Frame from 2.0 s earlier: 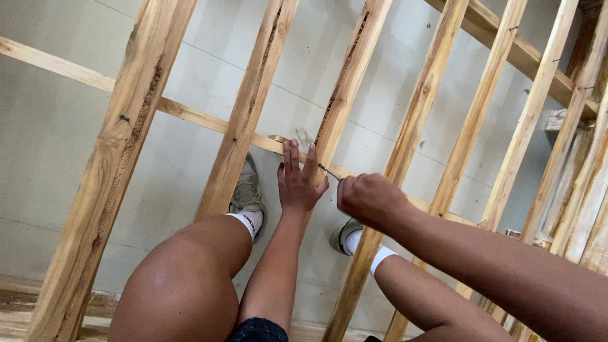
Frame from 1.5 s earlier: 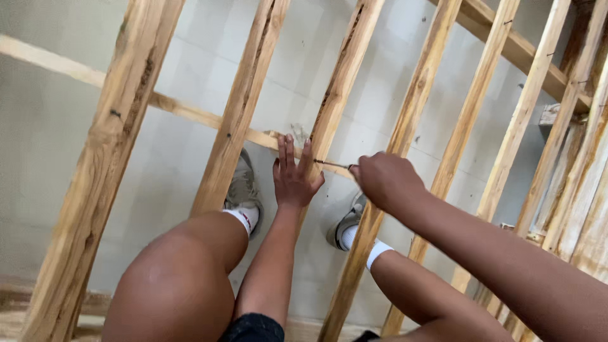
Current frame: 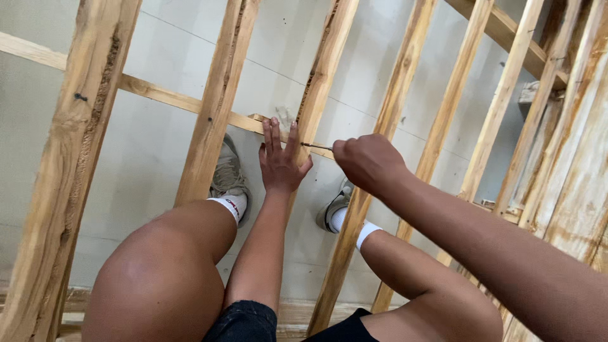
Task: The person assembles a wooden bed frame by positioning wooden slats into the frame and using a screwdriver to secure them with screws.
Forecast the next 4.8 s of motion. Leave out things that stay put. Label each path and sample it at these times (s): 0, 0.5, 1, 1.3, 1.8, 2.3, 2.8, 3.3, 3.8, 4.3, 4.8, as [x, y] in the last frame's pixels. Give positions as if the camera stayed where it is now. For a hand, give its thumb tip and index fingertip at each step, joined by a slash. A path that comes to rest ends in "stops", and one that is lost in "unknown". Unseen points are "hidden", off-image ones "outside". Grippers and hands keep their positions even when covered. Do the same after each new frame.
screwdriver with black and red handle: [335, 150] [325, 159] [317, 149] [329, 148] [338, 156] [335, 160] [324, 152] [338, 149] [328, 157] [327, 157] [332, 148]
right hand: [353, 157]/[356, 161] [343, 167]/[342, 172] [336, 157]/[338, 167] [332, 147]/[342, 154] [349, 162]/[355, 165] [357, 169]/[352, 168] [344, 162]/[346, 166] [340, 149]/[359, 160] [347, 164]/[343, 164] [350, 167]/[349, 168] [335, 152]/[353, 160]

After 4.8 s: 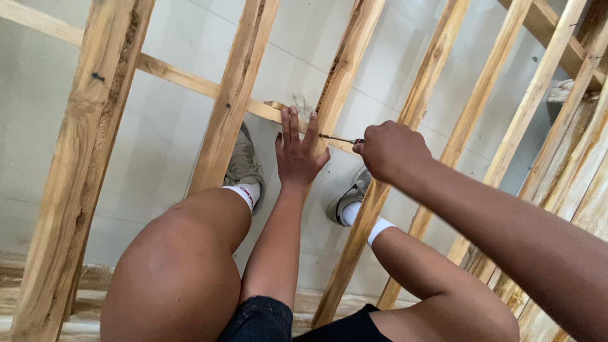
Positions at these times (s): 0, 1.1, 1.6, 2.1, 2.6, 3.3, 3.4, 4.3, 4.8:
screwdriver with black and red handle: [355, 142] [347, 152] [351, 142] [345, 141] [351, 152] [352, 144] [355, 143] [339, 143] [348, 153]
right hand: [359, 147]/[377, 156] [370, 164]/[368, 163] [360, 146]/[371, 157] [367, 150]/[370, 159] [373, 161]/[371, 160] [352, 146]/[371, 152] [358, 148]/[375, 153] [358, 146]/[360, 153] [369, 160]/[369, 161]

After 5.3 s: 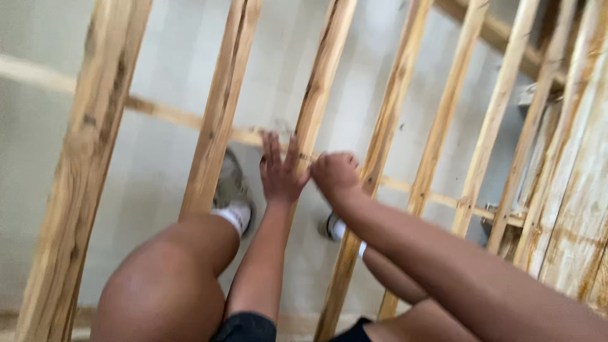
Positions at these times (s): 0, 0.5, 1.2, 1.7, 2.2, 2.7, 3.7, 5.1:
screwdriver with black and red handle: [317, 161] hidden hidden [308, 154] [338, 157] [333, 166] [333, 158] [474, 236]
small black screw: [303, 156] [300, 151] [306, 155] [303, 153] [306, 153] [305, 154] [305, 152] [419, 253]
left hand: [309, 162]/[294, 133] [301, 156]/[296, 132] [308, 164]/[297, 134] [306, 157]/[296, 133] [309, 164]/[295, 134] [310, 165]/[296, 133] [309, 163]/[294, 133] [554, 199]/[522, 148]
right hand: [325, 163]/[326, 167] [318, 165]/[316, 173] [324, 173]/[327, 165] [320, 159]/[316, 164] [357, 159]/[359, 165] [350, 171]/[349, 174] [350, 164]/[342, 168] [461, 234]/[443, 217]

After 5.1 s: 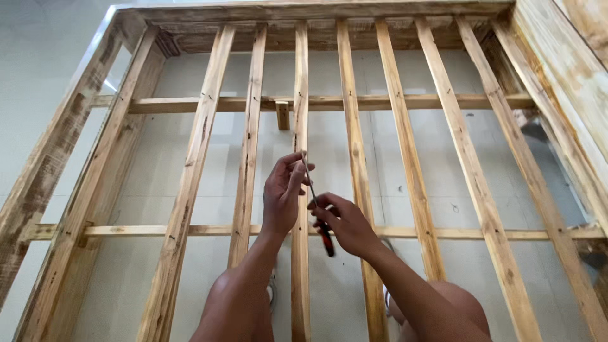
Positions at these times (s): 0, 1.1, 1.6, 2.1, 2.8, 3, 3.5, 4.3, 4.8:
screwdriver with black and red handle: [316, 205] [320, 172] [323, 177] [320, 181] [322, 182] [319, 181] stops
left hand: [300, 167]/[302, 157] [311, 178]/[324, 181] [318, 183]/[325, 187] [316, 183]/[326, 193] [319, 183]/[326, 193] [317, 181]/[323, 191] [309, 183]/[320, 186] stops
right hand: [314, 208]/[309, 205] [318, 176]/[319, 174] [326, 165]/[324, 161] [326, 167]/[321, 162] [324, 168]/[331, 174] [322, 166]/[326, 171] [320, 169]/[323, 163] [317, 171]/[322, 171] [320, 168]/[316, 163]

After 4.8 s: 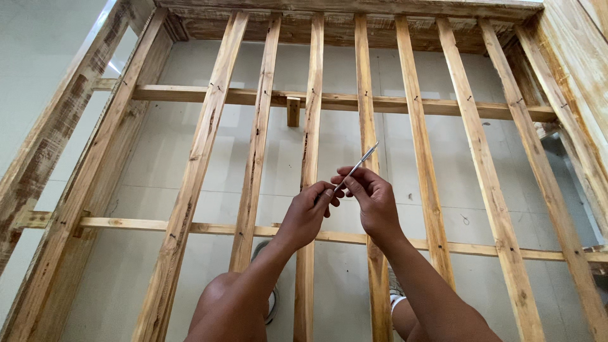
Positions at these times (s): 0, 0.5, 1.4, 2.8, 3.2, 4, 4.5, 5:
right hand: [344, 177]/[339, 171] [340, 180]/[347, 176] [343, 180]/[342, 170] [338, 179]/[342, 174] stops

